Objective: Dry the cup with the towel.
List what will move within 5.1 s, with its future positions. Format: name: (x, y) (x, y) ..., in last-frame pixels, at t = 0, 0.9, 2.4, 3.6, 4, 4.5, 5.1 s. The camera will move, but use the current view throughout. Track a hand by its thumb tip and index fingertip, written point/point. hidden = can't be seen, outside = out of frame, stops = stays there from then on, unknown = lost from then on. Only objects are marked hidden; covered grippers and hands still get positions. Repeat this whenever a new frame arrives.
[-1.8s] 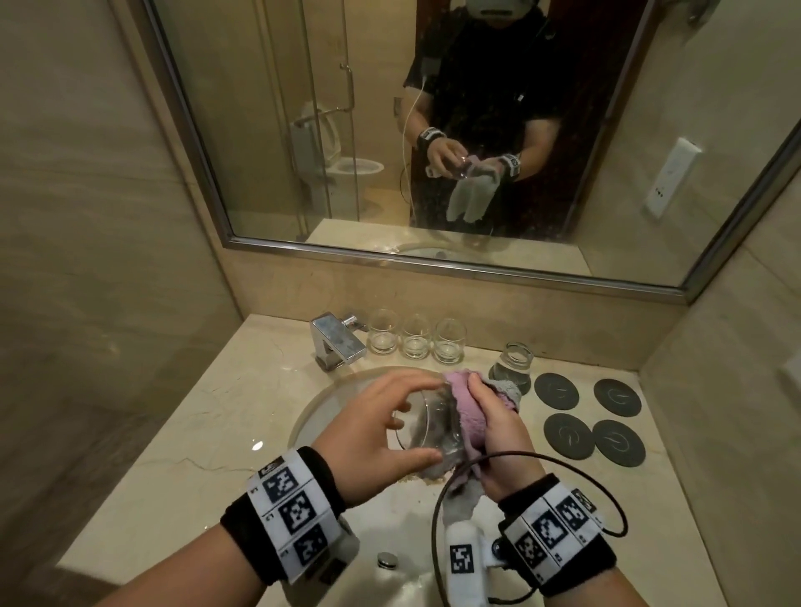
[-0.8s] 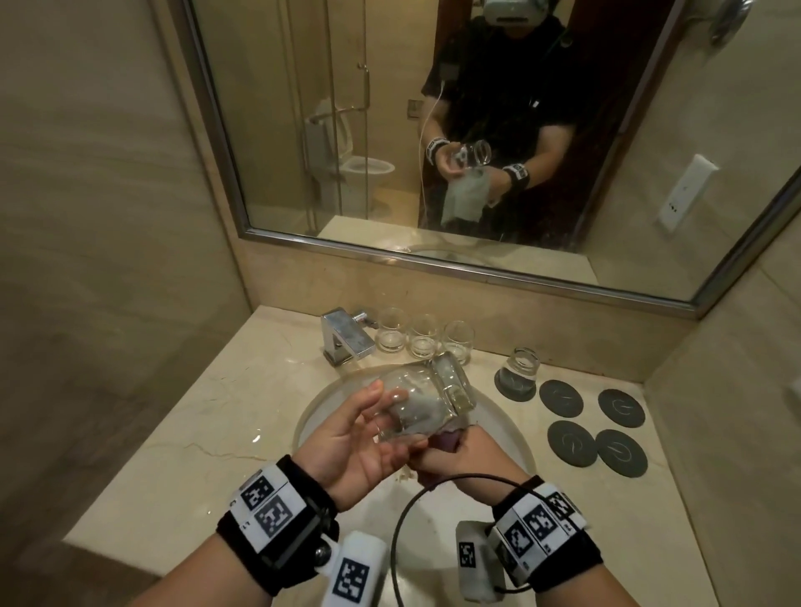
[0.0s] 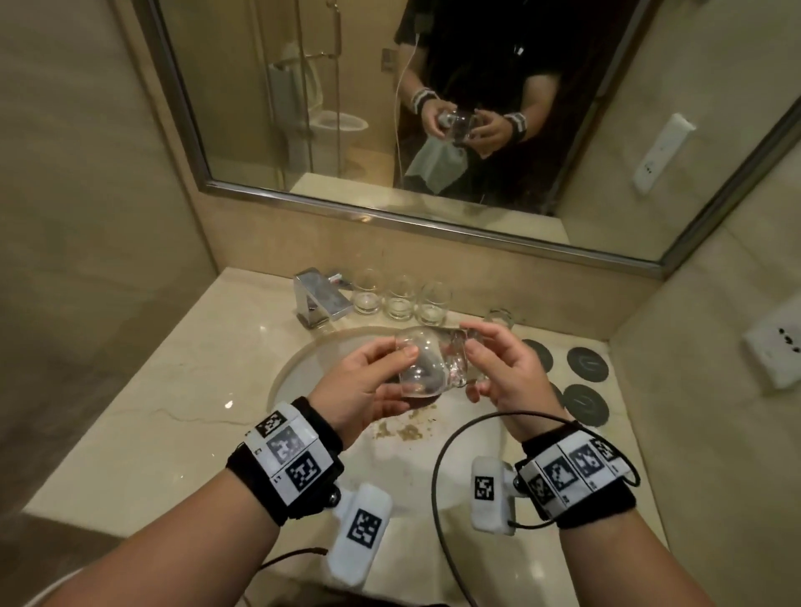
grey and pink towel: (419, 386) (421, 347) (393, 341) (336, 306) (338, 299) (343, 331) (378, 374)
clear glass cup: (434, 360) (547, 335) (543, 343) stops
clear glass cup: (433, 303) (433, 303) (431, 295) (403, 302) (453, 266) (378, 305) (392, 337)
left hand: (414, 350)/(417, 339) (406, 315)/(414, 318) (375, 318)/(382, 320) (319, 282)/(321, 281) (317, 274)/(322, 272) (340, 297)/(360, 311) (369, 373)/(370, 341)
right hand: (467, 344)/(460, 327) (538, 317)/(568, 316) (440, 304)/(447, 291) (432, 328)/(427, 328) (454, 320)/(446, 311) (395, 341)/(384, 344) (382, 358)/(381, 374)

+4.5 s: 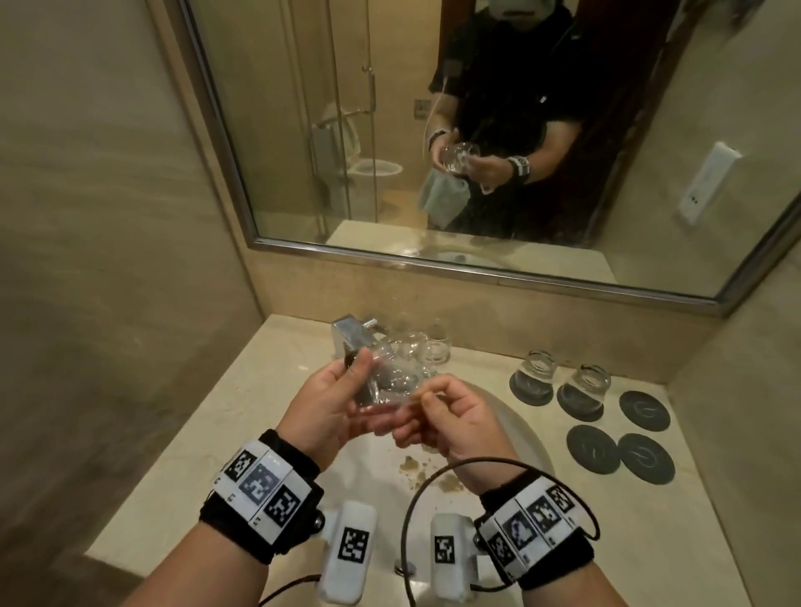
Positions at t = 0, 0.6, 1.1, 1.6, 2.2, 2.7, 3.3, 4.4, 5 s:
grey and pink towel: (373, 386) (409, 428) (453, 456) (443, 437) (425, 425) (431, 434) (446, 433) (436, 427) (447, 419)
clear glass cup: (400, 373) (419, 403) (388, 443) (391, 422) (412, 414) (415, 417) (437, 399) (432, 404) (439, 381)
left hand: (369, 353)/(390, 363) (396, 435)/(400, 395) (377, 460)/(379, 431) (377, 418)/(383, 419) (407, 422)/(400, 410) (399, 444)/(400, 418) (420, 421)/(409, 399) (400, 378)/(401, 383) (403, 399)/(393, 352)
right hand: (424, 395)/(414, 398) (413, 409)/(414, 424) (457, 408)/(468, 416) (423, 435)/(432, 412) (398, 456)/(395, 431) (402, 480)/(395, 470) (413, 469)/(399, 454) (406, 449)/(399, 447) (422, 429)/(415, 417)

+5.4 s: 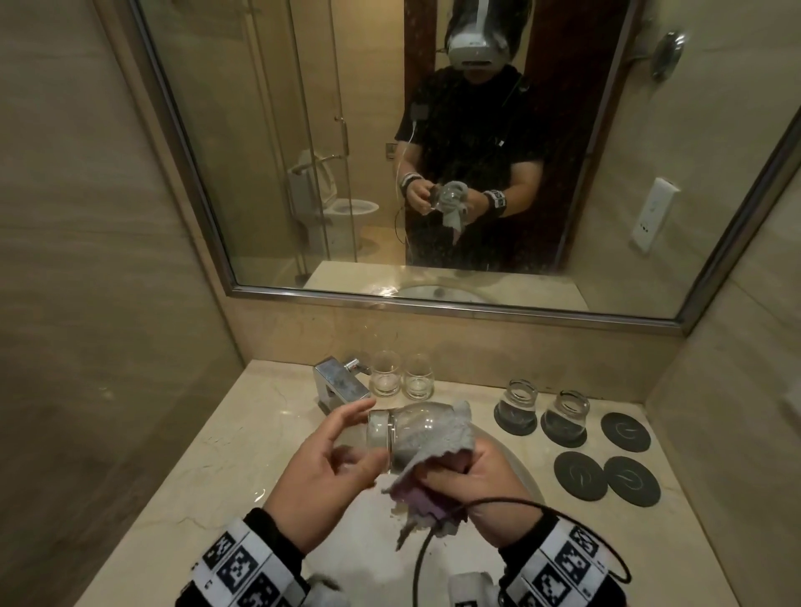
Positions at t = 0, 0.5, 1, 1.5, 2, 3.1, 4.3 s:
grey and pink towel: (433, 458) (436, 457) (432, 458) (437, 449) (438, 450) (442, 452) (453, 451)
left hand: (388, 456)/(377, 405) (386, 429)/(393, 427) (396, 438)/(386, 407) (390, 435)/(380, 395) (387, 413)/(390, 414) (382, 412)/(386, 406) (398, 437)/(394, 404)
right hand: (412, 465)/(400, 459) (404, 471)/(399, 457) (412, 466)/(401, 457) (412, 446)/(405, 442) (412, 461)/(407, 468) (413, 457)/(410, 465) (426, 469)/(418, 458)

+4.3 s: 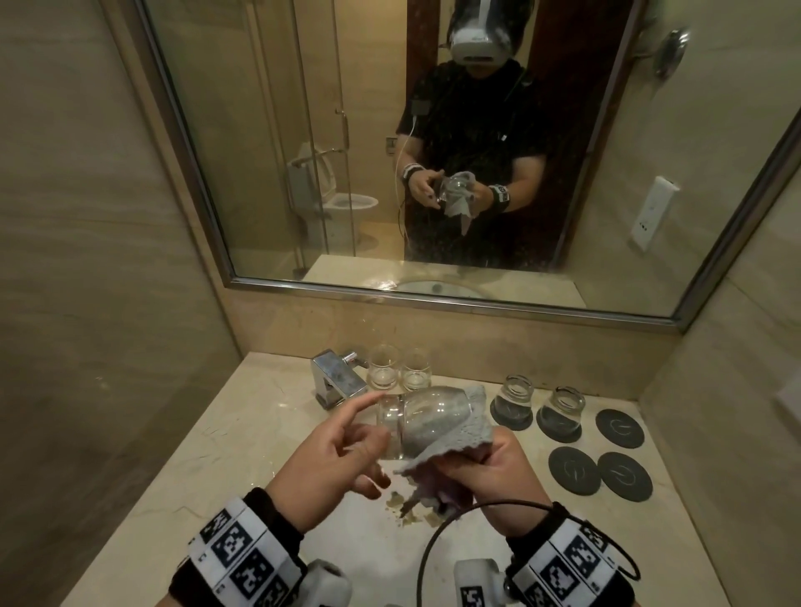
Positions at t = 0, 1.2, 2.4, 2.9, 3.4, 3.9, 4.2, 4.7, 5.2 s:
grey and pink towel: (451, 443) (446, 449) (444, 455) (441, 450) (445, 457) (448, 455) (453, 462) (457, 465) (445, 458)
clear glass cup: (424, 422) (418, 424) (417, 431) (418, 431) (423, 437) (422, 432) (424, 437) (429, 437) (414, 443)
left hand: (396, 428)/(392, 396) (402, 461)/(392, 403) (403, 464)/(396, 400) (389, 405)/(389, 407) (403, 431)/(396, 408) (407, 463)/(402, 404) (410, 469)/(406, 405) (408, 468)/(402, 410) (410, 485)/(405, 413)
right hand: (424, 460)/(416, 449) (433, 458)/(423, 435) (426, 471)/(417, 449) (417, 466)/(414, 448) (418, 468)/(419, 452) (428, 458)/(427, 444) (433, 474)/(418, 468) (432, 486)/(422, 469) (422, 471)/(417, 463)

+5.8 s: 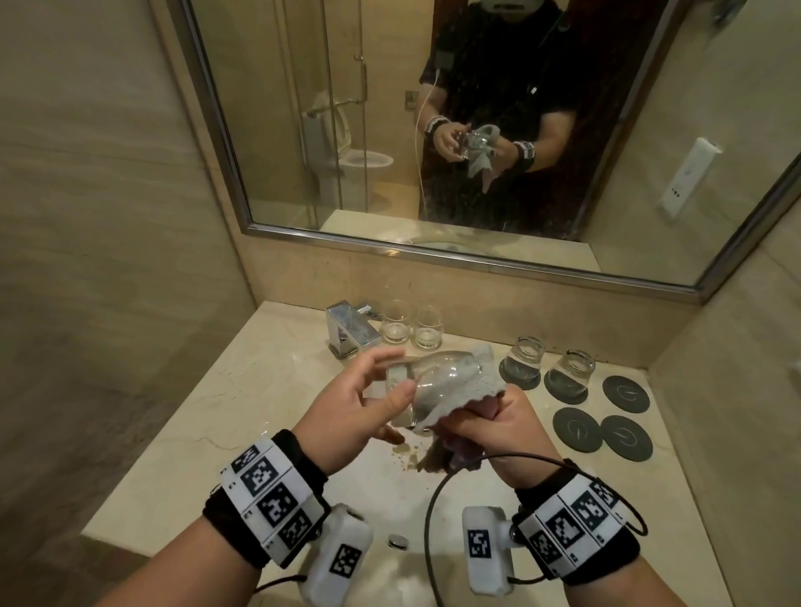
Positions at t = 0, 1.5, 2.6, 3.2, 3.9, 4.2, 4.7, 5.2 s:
left hand: (415, 391)/(411, 354) (434, 383)/(424, 353) (415, 356)/(413, 360) (429, 395)/(422, 354) (414, 365)/(414, 367) (420, 370)/(419, 348) (421, 350)/(423, 361) (421, 359)/(427, 376)
right hand: (437, 410)/(433, 413) (456, 390)/(459, 349) (457, 378)/(459, 343) (457, 370)/(451, 344) (451, 381)/(456, 342) (461, 380)/(466, 337) (462, 381)/(467, 343) (463, 387)/(466, 347)

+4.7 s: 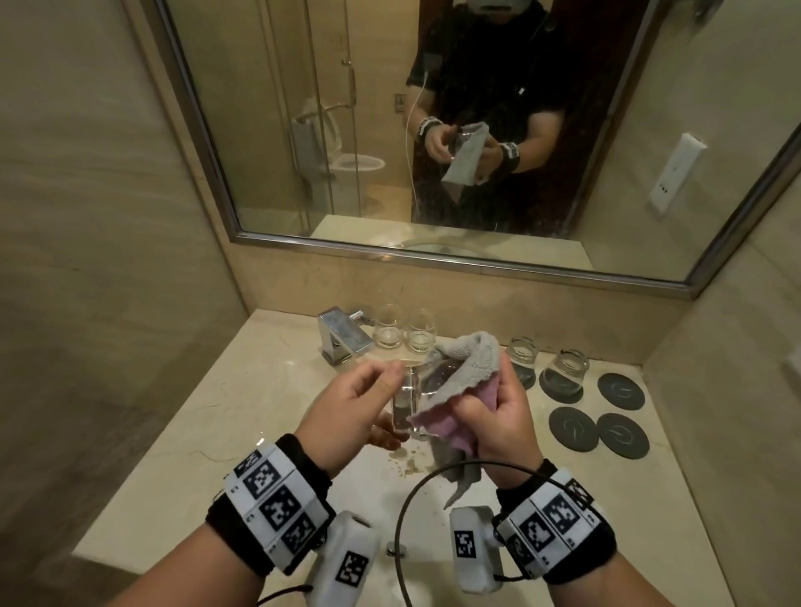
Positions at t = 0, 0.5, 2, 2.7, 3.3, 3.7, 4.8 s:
grey and pink towel: (461, 395) (459, 397) (458, 405) (461, 397) (458, 398) (463, 398) (437, 390)
clear glass cup: (425, 394) (428, 395) (418, 395) (427, 392) (422, 392) (422, 397) (443, 373)
left hand: (408, 358)/(412, 368) (409, 367)/(417, 383) (434, 422)/(423, 361) (417, 381)/(416, 378) (424, 414)/(415, 358) (432, 427)/(426, 367) (407, 381)/(419, 405)
right hand: (450, 389)/(455, 349) (452, 394)/(455, 353) (459, 373)/(445, 353) (452, 386)/(451, 348) (460, 378)/(451, 347) (460, 381)/(449, 347) (422, 416)/(450, 366)

